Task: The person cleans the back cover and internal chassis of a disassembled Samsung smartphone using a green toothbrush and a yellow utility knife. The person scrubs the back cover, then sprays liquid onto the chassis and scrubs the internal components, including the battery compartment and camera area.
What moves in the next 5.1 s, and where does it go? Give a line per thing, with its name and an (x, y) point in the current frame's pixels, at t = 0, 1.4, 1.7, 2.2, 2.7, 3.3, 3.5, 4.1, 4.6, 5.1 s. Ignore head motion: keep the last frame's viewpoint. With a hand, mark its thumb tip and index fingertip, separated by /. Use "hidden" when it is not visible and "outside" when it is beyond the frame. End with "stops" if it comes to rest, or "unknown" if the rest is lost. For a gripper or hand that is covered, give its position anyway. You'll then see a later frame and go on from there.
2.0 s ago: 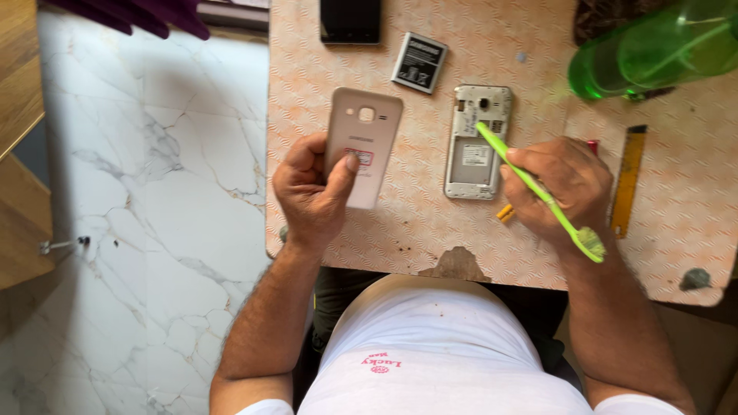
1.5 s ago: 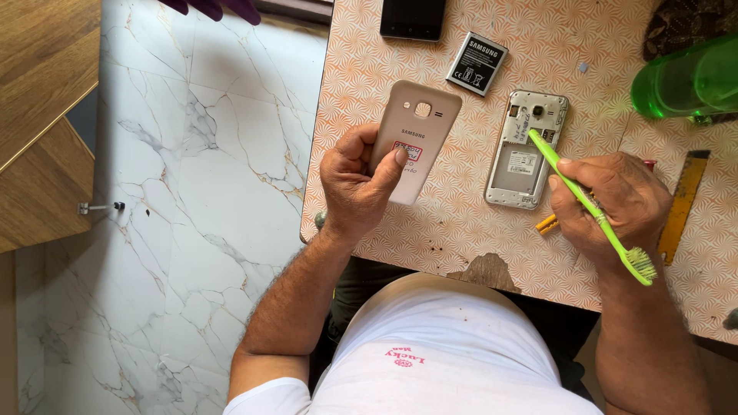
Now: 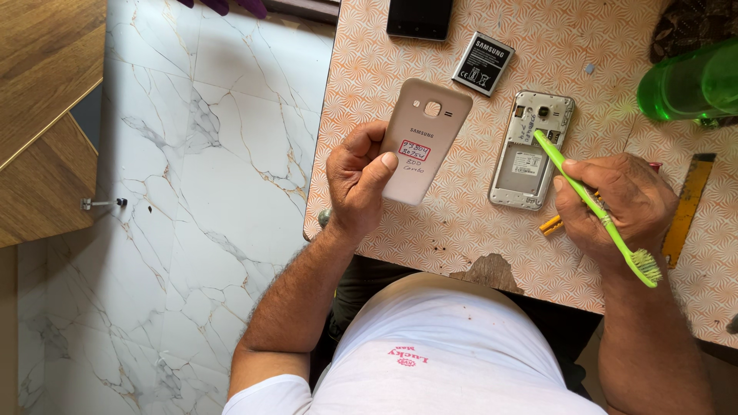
gold Samsung back cover: (421, 142) (423, 143) (423, 143) (423, 143) (423, 144) (424, 146) (421, 145) (419, 146) (419, 147) (400, 131)
green toothbrush: (595, 207) (591, 207) (593, 211) (593, 215) (590, 216) (592, 215) (588, 209) (592, 215) (591, 218) (600, 226)
left hand: (392, 153)/(401, 123) (393, 156)/(393, 134) (394, 156)/(394, 134) (399, 155)/(400, 131) (397, 155)/(397, 132) (396, 158)/(396, 134) (394, 158)/(393, 134) (395, 159)/(395, 132) (396, 153)/(399, 124) (383, 145)/(386, 116)
right hand: (561, 173)/(573, 166) (559, 176)/(571, 167) (558, 177)/(569, 171) (557, 179)/(568, 171) (557, 181)/(567, 176) (557, 182)/(569, 174) (553, 180)/(568, 171) (550, 182)/(565, 173) (550, 185)/(565, 178) (560, 186)/(576, 180)

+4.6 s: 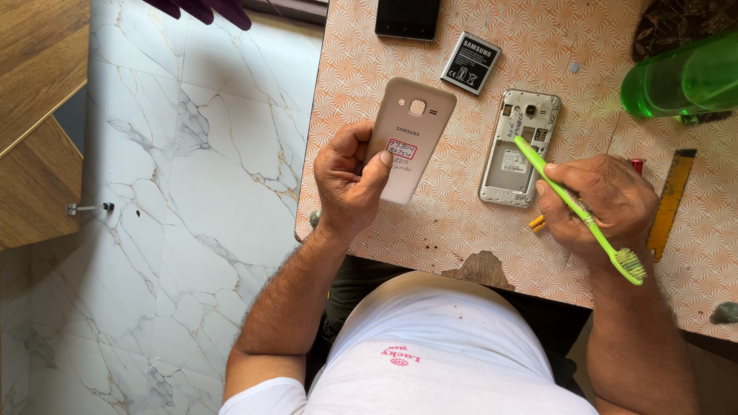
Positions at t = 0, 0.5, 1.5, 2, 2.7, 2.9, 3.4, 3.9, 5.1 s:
gold Samsung back cover: (408, 141) (390, 126) (332, 139) (347, 130) (389, 138) stops
green toothbrush: (578, 210) (587, 217) (593, 210) (596, 212) (714, 249) outside outside (732, 152) (722, 159)
left hand: (386, 149)/(388, 120) (373, 142)/(375, 112) (309, 129)/(357, 85) (338, 100)/(330, 84) (397, 118)/(376, 94) (460, 174)/(449, 151) (542, 193)/(557, 168) outside outside
right hand: (538, 179)/(552, 171) (548, 180)/(563, 173) (560, 175)/(574, 170) (561, 172)/(576, 169) (650, 215)/(674, 204) outside/(734, 249) outside (703, 182)/outside (700, 181)/outside

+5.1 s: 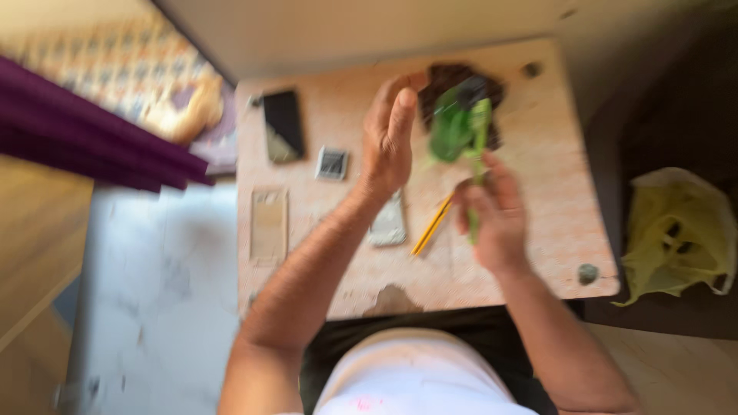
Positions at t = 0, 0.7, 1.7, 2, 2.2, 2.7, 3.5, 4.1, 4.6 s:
green toothbrush: (477, 171) (435, 200) (397, 200) (405, 197) (410, 194) (403, 198) (383, 227) (400, 207) (404, 199)
Samsung battery: (332, 164) (350, 146) (362, 186) (365, 183) (362, 185) (365, 184) (354, 175) (366, 187) (365, 187)
left hand: (407, 95)/(417, 74) (348, 156)/(332, 138) (374, 190)/(377, 172) (378, 187)/(379, 170) (382, 186)/(383, 169) (379, 183)/(383, 166) (363, 170)/(366, 167) (376, 184)/(382, 177) (380, 190)/(380, 176)
right hand: (473, 187)/(483, 150) (441, 220)/(435, 191) (405, 207)/(392, 198) (404, 206)/(395, 197) (407, 203)/(399, 194) (407, 204)/(400, 196) (387, 236)/(378, 219) (407, 206)/(396, 196) (405, 211)/(399, 201)

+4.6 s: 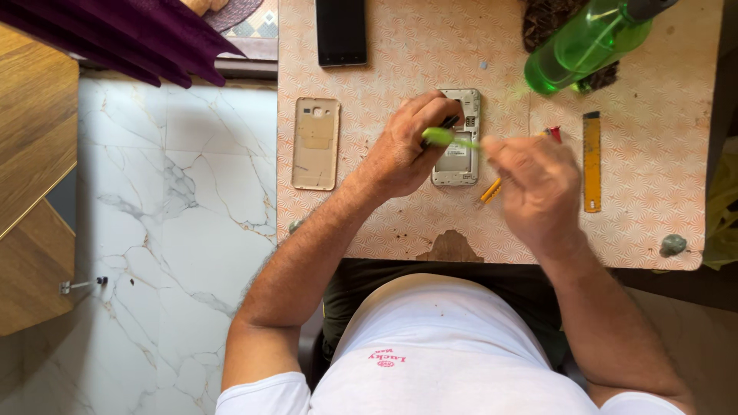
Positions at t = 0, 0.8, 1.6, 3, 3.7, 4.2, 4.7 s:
green toothbrush: (487, 148) (481, 159) (490, 153) (600, 147) (557, 179) (556, 198) (541, 156)
Samsung battery: (442, 127) (445, 136) (451, 143) (436, 142) (440, 142) (423, 132) (441, 145)
yellow utility knife: (494, 188) (494, 188) (494, 188) (494, 188) (494, 188) (494, 188) (507, 157)
left hand: (458, 132)/(462, 115) (461, 136)/(467, 122) (473, 144)/(478, 139) (456, 139)/(469, 133) (446, 122)/(479, 123) (404, 84)/(463, 100) (470, 153)/(488, 136)
right hand: (483, 162)/(482, 150) (492, 161)/(486, 155) (505, 157)/(495, 153) (590, 160)/(602, 142) (548, 188)/(563, 158) (542, 192)/(564, 149) (505, 169)/(515, 147)

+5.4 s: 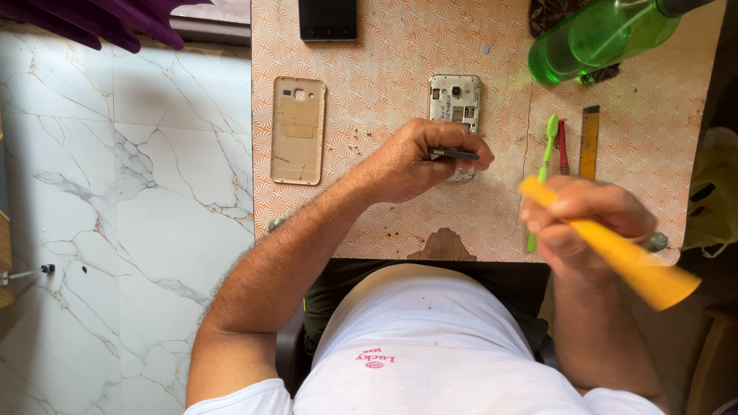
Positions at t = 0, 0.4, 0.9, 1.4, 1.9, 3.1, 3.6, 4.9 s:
Samsung battery: (453, 153) (452, 163) (452, 171) stops
yellow utility knife: (600, 239) (524, 194) (515, 179) (517, 179) (523, 179) (529, 175) stops
left hand: (475, 166)/(495, 157) (457, 180)/(479, 170) (466, 191)/(477, 178) (469, 193)/(477, 179) (471, 191)/(475, 177) (476, 189)/(479, 176) (474, 190)/(475, 178) (478, 190)/(473, 178)
right hand: (553, 227)/(561, 196) (493, 189)/(498, 174) (487, 180)/(495, 169) (487, 180)/(494, 169) (489, 181)/(497, 170) stops

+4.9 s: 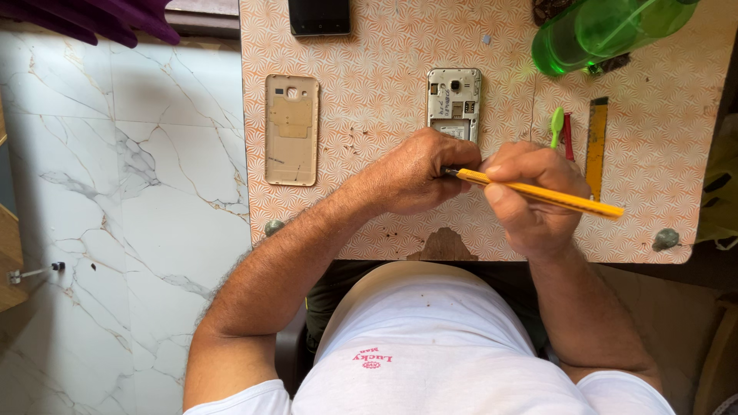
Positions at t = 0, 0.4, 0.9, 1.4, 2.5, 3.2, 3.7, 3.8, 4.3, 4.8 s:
green toothbrush: (555, 142) (555, 142) (555, 142) (555, 142) (555, 142) (555, 142) (555, 142) (555, 142) (558, 180) (510, 170)
Samsung battery: (453, 172) (454, 170) (455, 172) (455, 171) (453, 171) (455, 173) (443, 149) (445, 147) (448, 151) (444, 166)
yellow utility knife: (539, 194) (544, 190) (543, 193) (544, 190) (544, 190) (544, 197) (562, 173) (528, 169) (507, 147) (507, 147)
left hand: (482, 189)/(477, 176) (479, 188)/(476, 175) (479, 188)/(477, 174) (474, 187)/(472, 176) (479, 187)/(476, 174) (465, 187)/(468, 177) (450, 151)/(459, 156) (448, 153)/(461, 153) (455, 154)/(466, 157) (470, 175)/(468, 166)
right hand: (494, 184)/(502, 174) (499, 181)/(506, 171) (497, 183)/(504, 173) (500, 182)/(505, 173) (498, 182)/(506, 172) (499, 183)/(508, 174) (541, 153)/(543, 144) (521, 153)/(514, 145) (548, 178)/(562, 158) (511, 176)/(496, 158)

